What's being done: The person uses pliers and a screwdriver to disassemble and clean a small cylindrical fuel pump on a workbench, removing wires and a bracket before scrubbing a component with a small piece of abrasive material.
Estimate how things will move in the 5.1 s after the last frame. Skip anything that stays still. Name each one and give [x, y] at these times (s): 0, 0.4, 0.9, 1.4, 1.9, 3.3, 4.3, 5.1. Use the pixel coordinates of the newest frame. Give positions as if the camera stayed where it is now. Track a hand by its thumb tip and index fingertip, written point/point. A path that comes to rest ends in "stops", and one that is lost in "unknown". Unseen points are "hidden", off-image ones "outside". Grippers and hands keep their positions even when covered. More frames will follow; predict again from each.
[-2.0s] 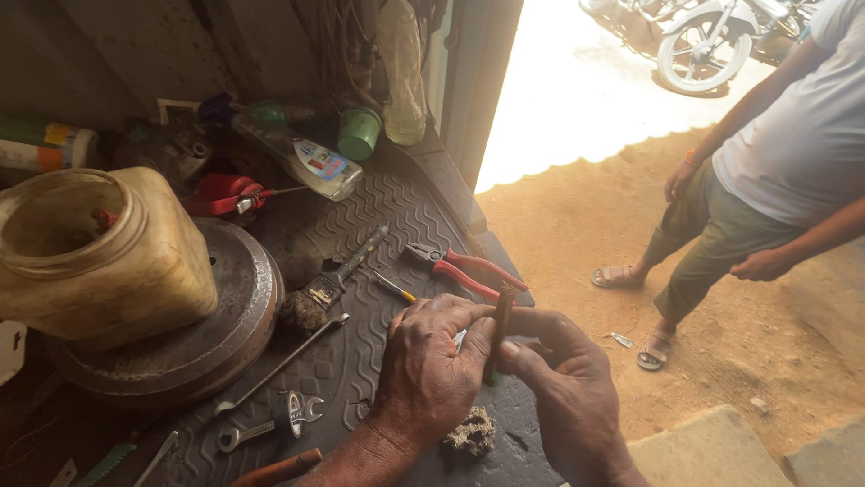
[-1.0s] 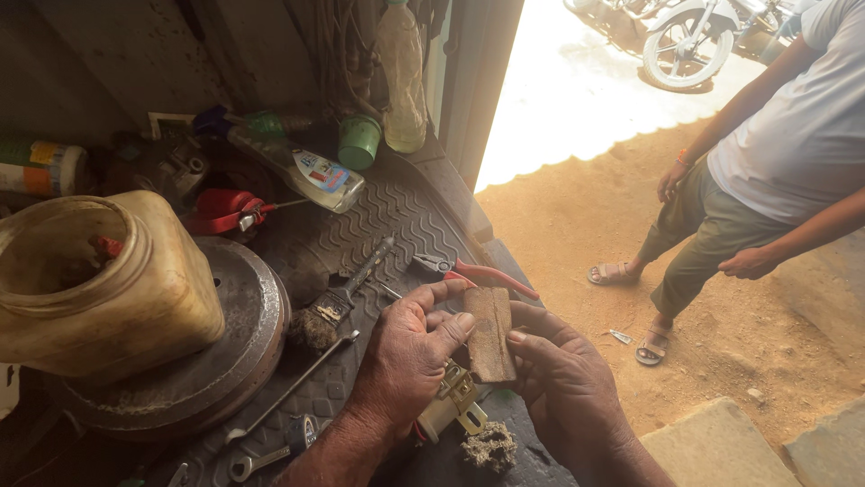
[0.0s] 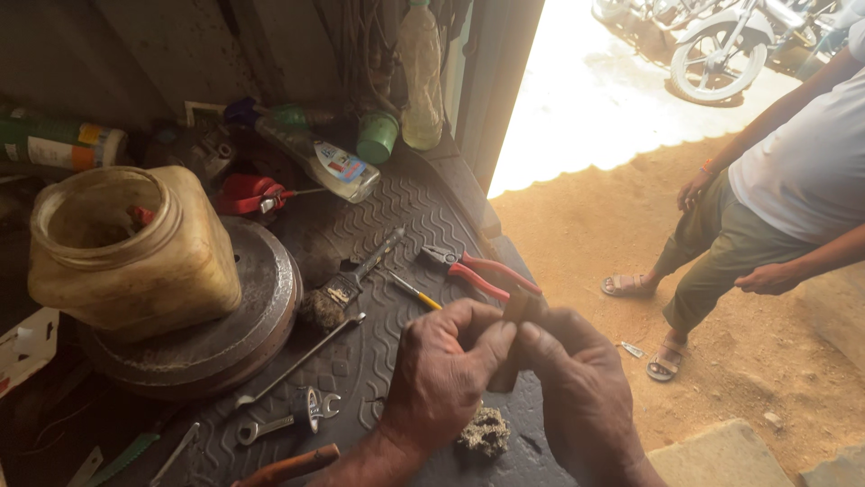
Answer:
folded brown sandpaper piece: [516, 338] [527, 373] [536, 389] [547, 377] [548, 386] [514, 359] [460, 327] [506, 308]
left hand: [510, 325]/[511, 337] [507, 349]/[524, 373] [515, 392]/[525, 398] [523, 384]/[526, 377] [530, 388]/[546, 393] [493, 377]/[455, 336] [462, 366]/[456, 337] [458, 359]/[453, 331]
right hand: [531, 330]/[511, 311] [531, 393]/[540, 379] [539, 420]/[539, 397] [562, 396]/[556, 375] [563, 396]/[554, 379] [525, 399]/[526, 383] [478, 364]/[463, 338] [510, 321]/[498, 305]

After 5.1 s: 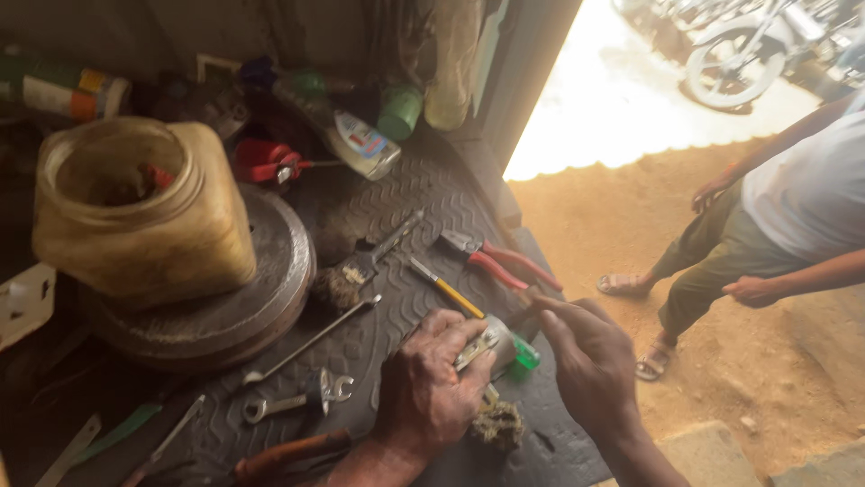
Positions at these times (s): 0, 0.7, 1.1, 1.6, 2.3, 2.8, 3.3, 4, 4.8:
folded brown sandpaper piece: [535, 303] [488, 304] [500, 322] [532, 334] [504, 343] [500, 345] [503, 350] [497, 335] [517, 346]
left hand: [489, 351]/[483, 323] [487, 352]/[482, 323] [489, 350]/[482, 322] [482, 354]/[474, 324] [482, 358]/[475, 332] [479, 355]/[467, 331] [481, 347]/[471, 333] stops
right hand: [539, 316]/[526, 299] [503, 346]/[496, 313] [505, 353]/[500, 317] [543, 348]/[529, 327] [527, 345]/[499, 331] [535, 362]/[497, 333] [531, 369]/[495, 328] [529, 357]/[491, 327] [532, 365]/[510, 330]

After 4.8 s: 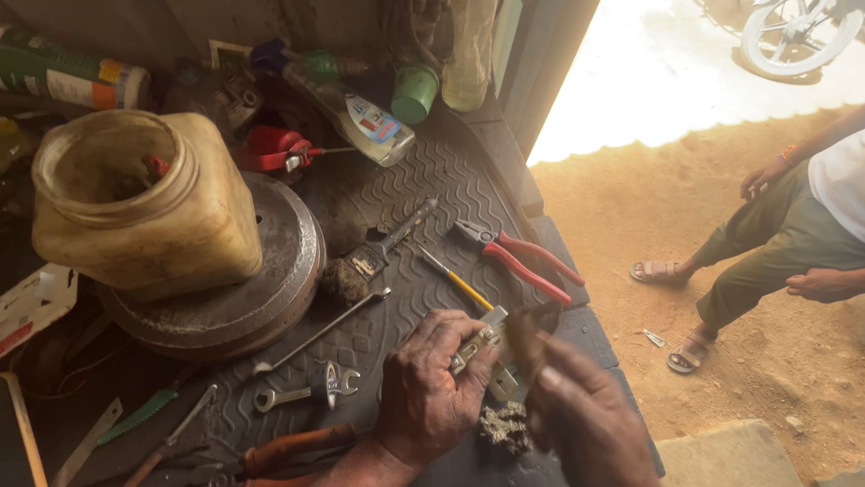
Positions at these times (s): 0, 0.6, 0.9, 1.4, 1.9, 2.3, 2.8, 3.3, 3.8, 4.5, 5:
folded brown sandpaper piece: [528, 345] [515, 330] [567, 337] [529, 331] [520, 344] [567, 315] [519, 326] [519, 322] [542, 306] [493, 295] [494, 303]
left hand: [491, 346]/[480, 325] [497, 340]/[486, 323] [499, 338]/[488, 321] [535, 362]/[497, 314] [537, 361]/[521, 351] [505, 320]/[484, 296] [505, 341]/[487, 321] [517, 338]/[501, 316] [508, 333]/[488, 313] [497, 341]/[488, 321] [502, 341]/[485, 322]
right hand: [543, 366]/[522, 326] [552, 370]/[534, 329] [592, 358]/[582, 340] [552, 366]/[552, 341] [535, 378]/[540, 337] [574, 340]/[573, 333] [531, 315]/[529, 313] [534, 339]/[527, 325] [548, 329]/[540, 311] [496, 315]/[498, 311] [500, 318]/[496, 317]

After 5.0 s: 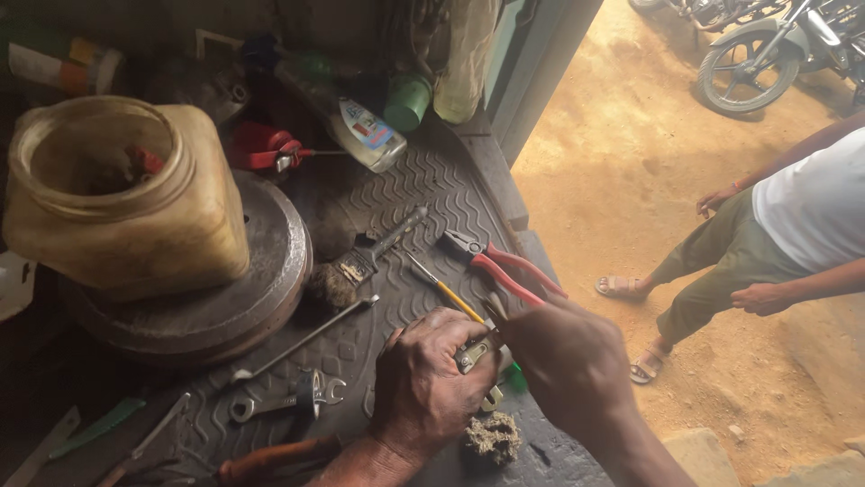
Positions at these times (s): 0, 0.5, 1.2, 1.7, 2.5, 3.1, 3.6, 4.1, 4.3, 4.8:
folded brown sandpaper piece: [497, 311] [534, 335] [512, 325] [502, 298] [530, 314] [573, 391] [595, 427] [580, 382] [560, 355] [545, 381]
silver cylindrical fuel pump with bracket: [476, 354] [483, 349] [479, 351] [480, 350] [485, 349] [494, 373] [491, 380] [479, 367] [489, 374] [493, 359]
left hand: [505, 350]/[488, 330] [495, 352]/[482, 333] [503, 351]/[483, 332] [498, 347]/[484, 333] [500, 354]/[486, 336] [476, 404]/[450, 348] [463, 380]/[469, 349] [452, 374]/[414, 323] [456, 368]/[419, 320] [485, 331]/[467, 271]
right hand: [504, 327]/[500, 325] [553, 349]/[531, 332] [526, 329]/[522, 329] [516, 324]/[510, 324] [531, 339]/[522, 315] [583, 400]/[574, 391] [606, 430]/[591, 419] [591, 390]/[570, 381] [572, 358]/[555, 349] [560, 381]/[541, 373]

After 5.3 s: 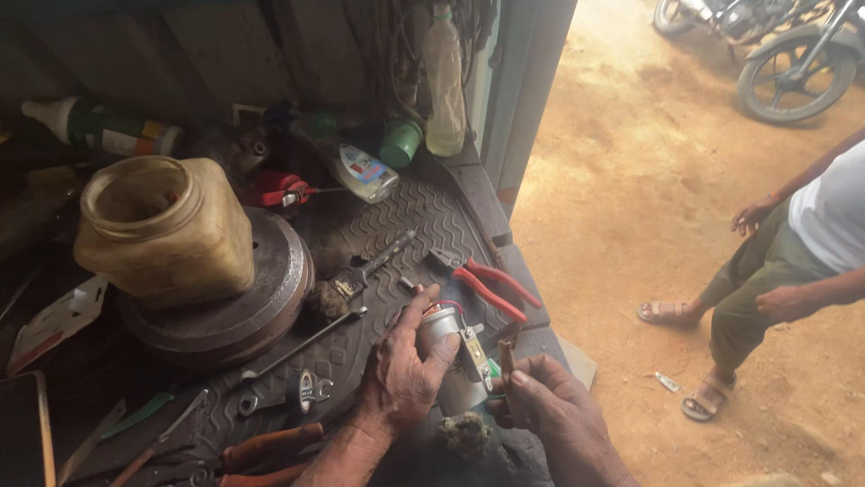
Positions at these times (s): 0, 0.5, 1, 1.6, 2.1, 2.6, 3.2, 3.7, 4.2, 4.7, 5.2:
folded brown sandpaper piece: [510, 375] [500, 322] [484, 315] [501, 320] [485, 306] [474, 304] [480, 309] [475, 302] [468, 279] [461, 272] [475, 278]
silver cylindrical fuel pump with bracket: [453, 360] [446, 346] [450, 350] [453, 345] [449, 346] [444, 341] [449, 348] [444, 343] stops
left hand: [457, 336]/[431, 284] [457, 325]/[436, 298] [471, 325]/[443, 300] [468, 322]/[441, 302] [473, 323]/[446, 298] [458, 312]/[437, 295] [468, 320]/[445, 297] [464, 319]/[441, 294] [465, 325]/[439, 303] [463, 329]/[440, 305] [453, 316]/[437, 297]
right hand: [523, 375]/[508, 380] [505, 325]/[501, 324] [489, 330]/[495, 330] [507, 326]/[509, 324] [495, 314]/[497, 313] [487, 315]/[485, 313] [481, 314]/[477, 319] [486, 306]/[481, 309] [479, 289]/[473, 301] [472, 273]/[480, 288] [480, 278]/[472, 288]

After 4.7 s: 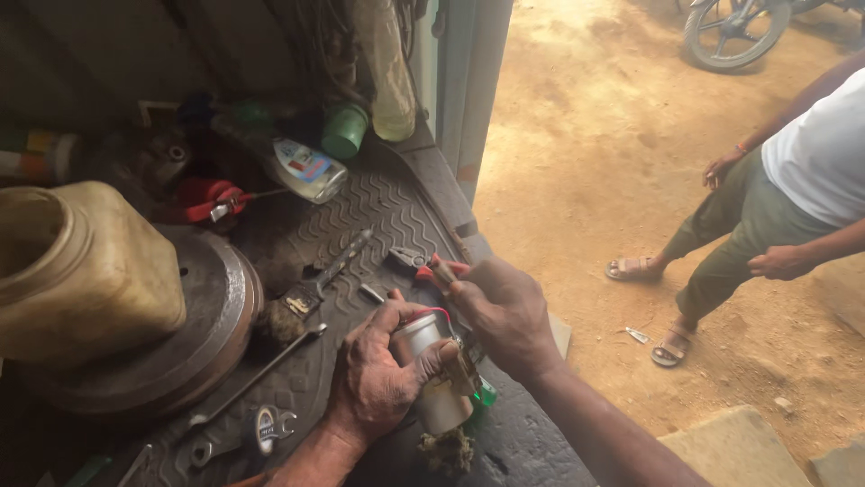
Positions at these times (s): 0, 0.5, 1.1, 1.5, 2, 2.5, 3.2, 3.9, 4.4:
folded brown sandpaper piece: [446, 279] [464, 285] [510, 325] [506, 361] [482, 341] [499, 381] [506, 350] [482, 344] [493, 338]
silver cylindrical fuel pump with bracket: [432, 372] [431, 366] [422, 364] [445, 396] [460, 416] [444, 406] [451, 398] [450, 397] [451, 390]
left hand: [456, 349]/[427, 319] [443, 335]/[421, 310] [443, 353]/[414, 311] [465, 371]/[430, 341] [483, 380]/[440, 344] [462, 361]/[434, 336] [470, 356]/[438, 333] stops
right hand: [459, 279]/[470, 294] [469, 286]/[461, 296] [523, 324]/[514, 336] [513, 374]/[503, 348] [492, 366]/[488, 349] [508, 393]/[505, 379] [512, 367]/[508, 353] [493, 357]/[489, 345] [499, 358]/[494, 351]

